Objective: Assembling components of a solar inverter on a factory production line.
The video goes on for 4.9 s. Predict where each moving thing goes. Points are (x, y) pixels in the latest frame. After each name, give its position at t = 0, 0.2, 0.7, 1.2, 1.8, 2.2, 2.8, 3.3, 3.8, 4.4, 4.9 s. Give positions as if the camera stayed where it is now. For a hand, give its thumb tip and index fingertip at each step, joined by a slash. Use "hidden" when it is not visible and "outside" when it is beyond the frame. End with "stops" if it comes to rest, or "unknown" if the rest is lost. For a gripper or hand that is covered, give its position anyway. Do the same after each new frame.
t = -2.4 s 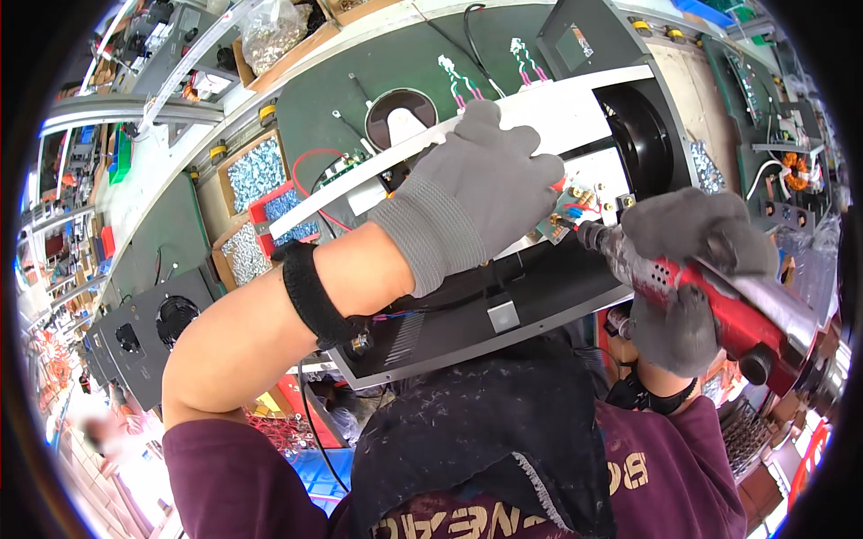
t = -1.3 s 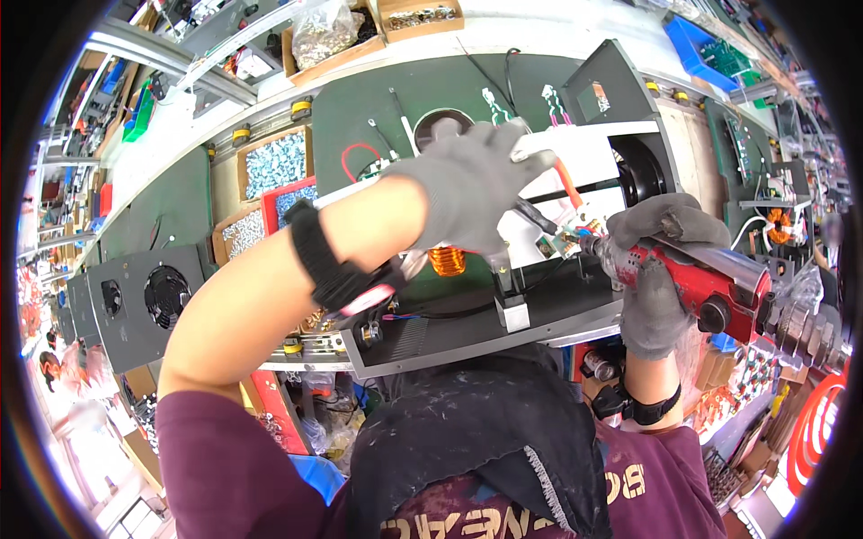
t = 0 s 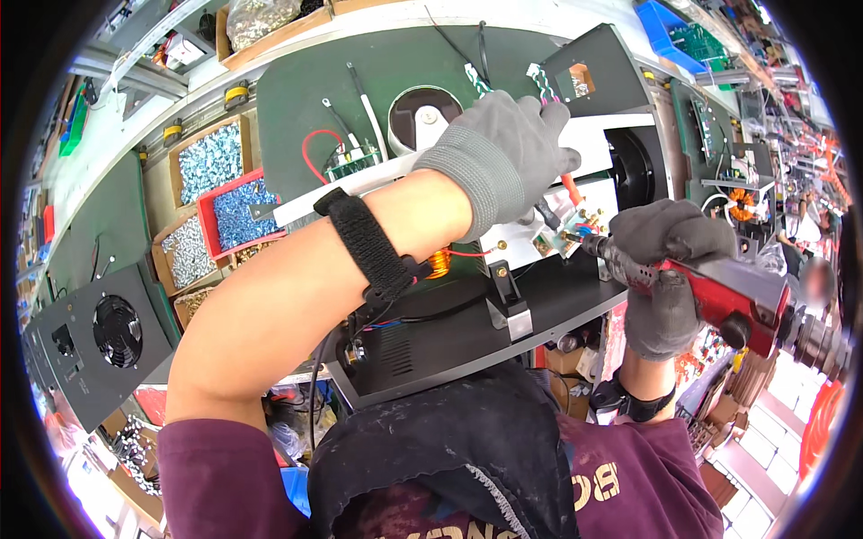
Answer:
red pneumatic screwdriver: (715, 294) (725, 282) (732, 277) (728, 247) (740, 277) (720, 287) (707, 294) (722, 340) outside outside outside
solar inverter chassis: (496, 245) (496, 244) (495, 236) (494, 240) (499, 238) (472, 221) stops
left hand: (520, 195)/(555, 154) (526, 207)/(556, 158) (524, 209)/(550, 160) (525, 210)/(549, 161) (532, 206)/(562, 170) (531, 190)/(557, 148) (256, 218)/(247, 212) (209, 219)/(226, 209) (205, 291)/(225, 268) (248, 446)/(292, 447) (231, 437)/(278, 442)
right hand: (671, 269)/(679, 235) (691, 265)/(703, 222) (709, 252)/(719, 210) (699, 220)/(700, 195) (707, 247)/(710, 201) (679, 266)/(699, 228) (681, 285)/(696, 239) (727, 361)/(736, 298) outside outside outside

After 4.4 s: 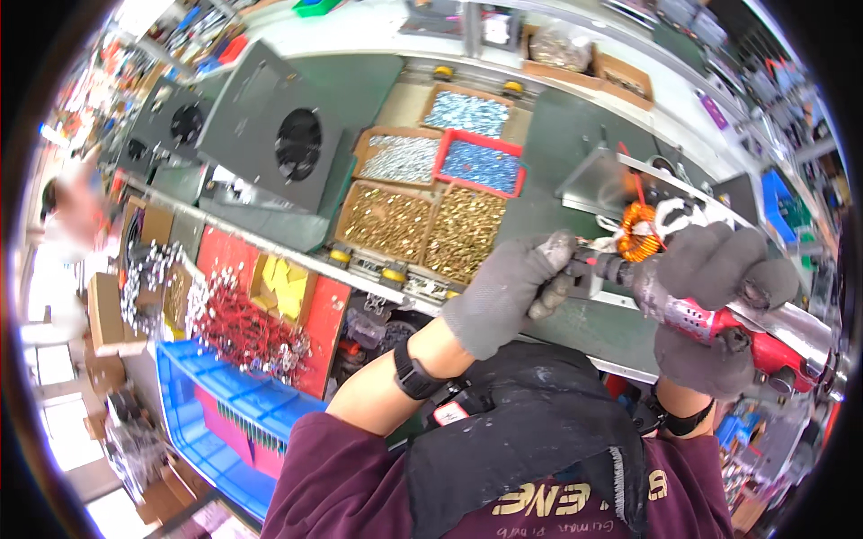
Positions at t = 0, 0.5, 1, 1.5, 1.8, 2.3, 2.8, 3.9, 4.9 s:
red pneumatic screwdriver: (735, 333) (673, 306) (661, 259) (710, 265) (736, 269) (731, 268) (734, 272) (815, 302) (794, 237)
yellow rectangular plate: hidden hidden hidden hidden hidden (289, 308) (270, 307) (736, 251) (731, 253)
left hand: (565, 234)/(568, 275) (523, 232)/(534, 277) (472, 230)/(505, 277) (285, 301)/(279, 313) (292, 311)/(280, 311) (301, 316)/(286, 311) (269, 297)/(264, 299) (718, 269)/(722, 239) (718, 265)/(717, 233)
right hand: (730, 351)/(745, 289) (694, 332)/(699, 265) (717, 264)/(694, 195) unknown

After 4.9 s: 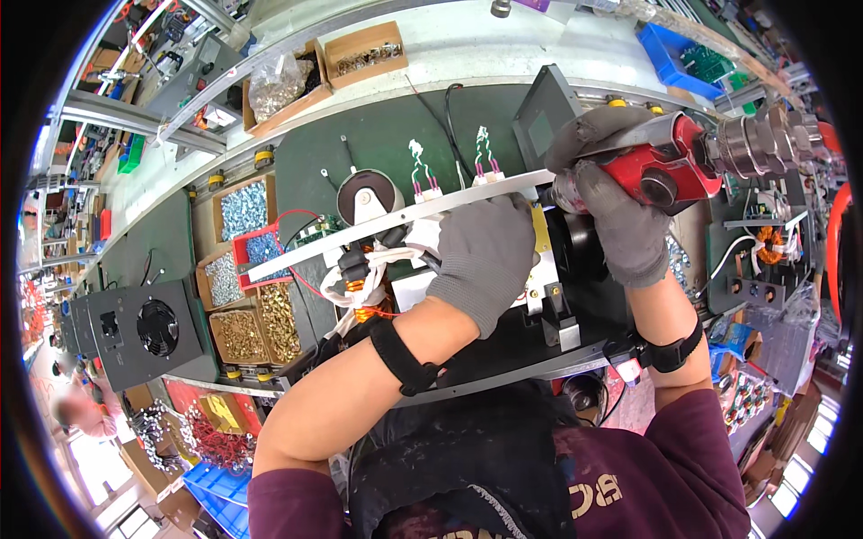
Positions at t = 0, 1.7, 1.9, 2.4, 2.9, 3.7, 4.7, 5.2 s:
red pneumatic screwdriver: (650, 168) (739, 287) (738, 289) (752, 307) (709, 299) (660, 317) (733, 349) (724, 342)
yellow rectangular plate: (541, 229) (558, 238) (557, 237) (555, 232) (543, 240) (532, 225) stops
left hand: (527, 253)/(510, 204) (541, 194)/(554, 228) (533, 192)/(549, 237) (546, 185)/(559, 218) (519, 233)/(539, 220) (479, 260)/(473, 237) (505, 188)/(471, 266) (513, 196)/(476, 267)
right hand: (576, 175)/(584, 132) (725, 312)/(731, 224) (729, 314)/(734, 227) (767, 339)/(767, 260) (696, 286)/(703, 234) (618, 298)/(648, 251) (734, 380)/(735, 308) (734, 369)/(735, 295)

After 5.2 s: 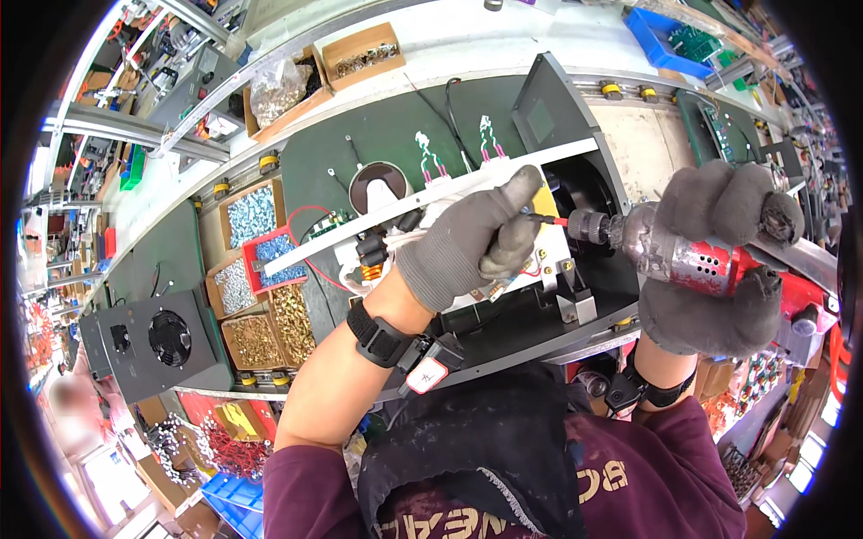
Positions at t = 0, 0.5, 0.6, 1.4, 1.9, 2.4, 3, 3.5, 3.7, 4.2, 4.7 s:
red pneumatic screwdriver: (735, 272) (720, 264) (714, 256) (646, 229) (639, 210) (706, 245) (682, 262) (642, 160) (619, 155) (611, 140) (706, 246)
left hand: (522, 171)/(492, 242) (517, 174)/(509, 256) (491, 168)/(498, 255) (458, 224)/(479, 213) (480, 211)/(495, 211) (493, 171)/(523, 199) (491, 166)/(515, 194) (481, 214)/(501, 199) (471, 210)/(489, 198) (478, 210)/(489, 211) (494, 185)/(513, 226)
right hand: (749, 295)/(737, 229) (748, 283)/(731, 218) (723, 260)/(712, 204) (581, 222)/(600, 187) (587, 212)/(592, 159) (712, 277)/(721, 184) (685, 242)/(688, 198) (594, 149)/(605, 106) (570, 147)/(577, 109) (540, 144)/(547, 118) (691, 226)/(704, 149)

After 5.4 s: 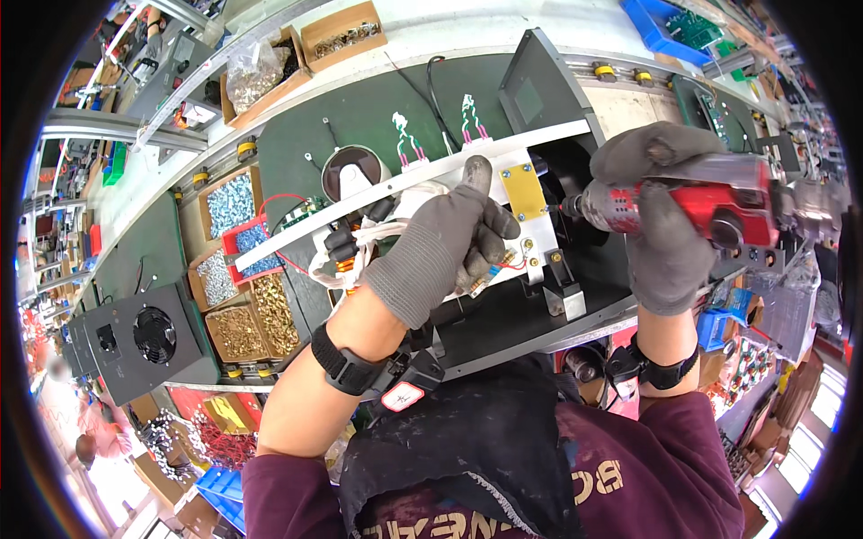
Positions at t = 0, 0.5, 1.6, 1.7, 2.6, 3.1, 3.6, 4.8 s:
red pneumatic screwdriver: (694, 208) (665, 200) (639, 150) (635, 136) (629, 155) (719, 232) (649, 352) hidden
solar inverter chassis: (456, 245) (456, 245) (457, 249) (457, 248) (454, 251) (451, 241) (448, 241) (456, 263)
left hand: (476, 162)/(505, 238) (449, 147)/(460, 195) (357, 135)/(356, 159) (358, 134)/(352, 157) (362, 135)/(353, 153) (432, 244)/(472, 194) (432, 251)/(476, 201) (257, 302)/(264, 281)
right hand: (649, 187)/(662, 145) (598, 184)/(618, 160) (595, 132)/(598, 91) (589, 116)/(593, 91) (575, 129)/(583, 98) (738, 228)/(744, 163) (632, 353)/(644, 351) (617, 83)/(624, 76)

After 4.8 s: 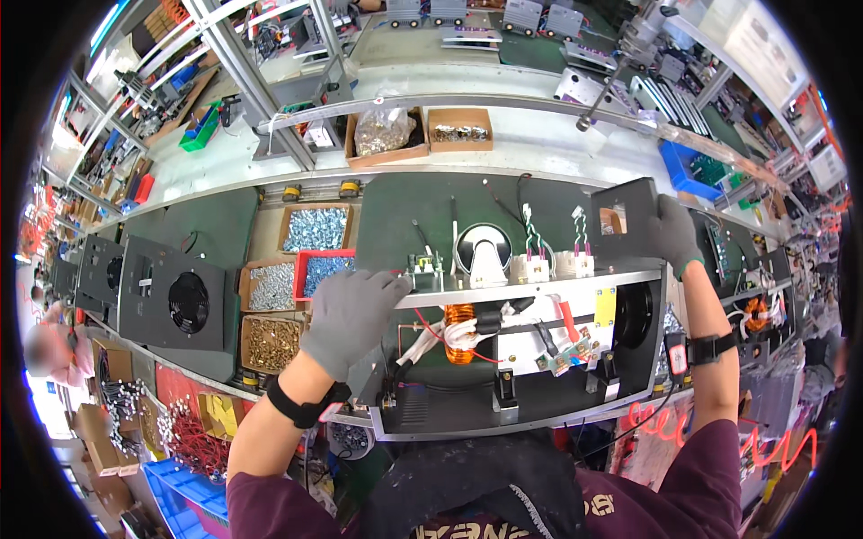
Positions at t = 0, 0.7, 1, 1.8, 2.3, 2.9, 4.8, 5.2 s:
solar inverter chassis: (523, 330) (521, 310) (529, 323) stops
black cable: (519, 195) (519, 195) (509, 180) (490, 214) (490, 188) (508, 184) hidden hidden
left hand: (386, 300)/(401, 286) (409, 245)/(412, 214) (510, 165)/(501, 160) (497, 177)/(503, 186) (494, 169)/(498, 179) (522, 158)/(527, 168) (591, 261)/(591, 267) (588, 258)/(592, 262)
right hand: (655, 214)/(659, 210) (710, 355)/(721, 324) (749, 324)/(751, 305) (657, 188)/(637, 172) (629, 304)/(633, 292) (587, 193)/(590, 182) (715, 228)/(705, 217) (725, 232)/(714, 214)

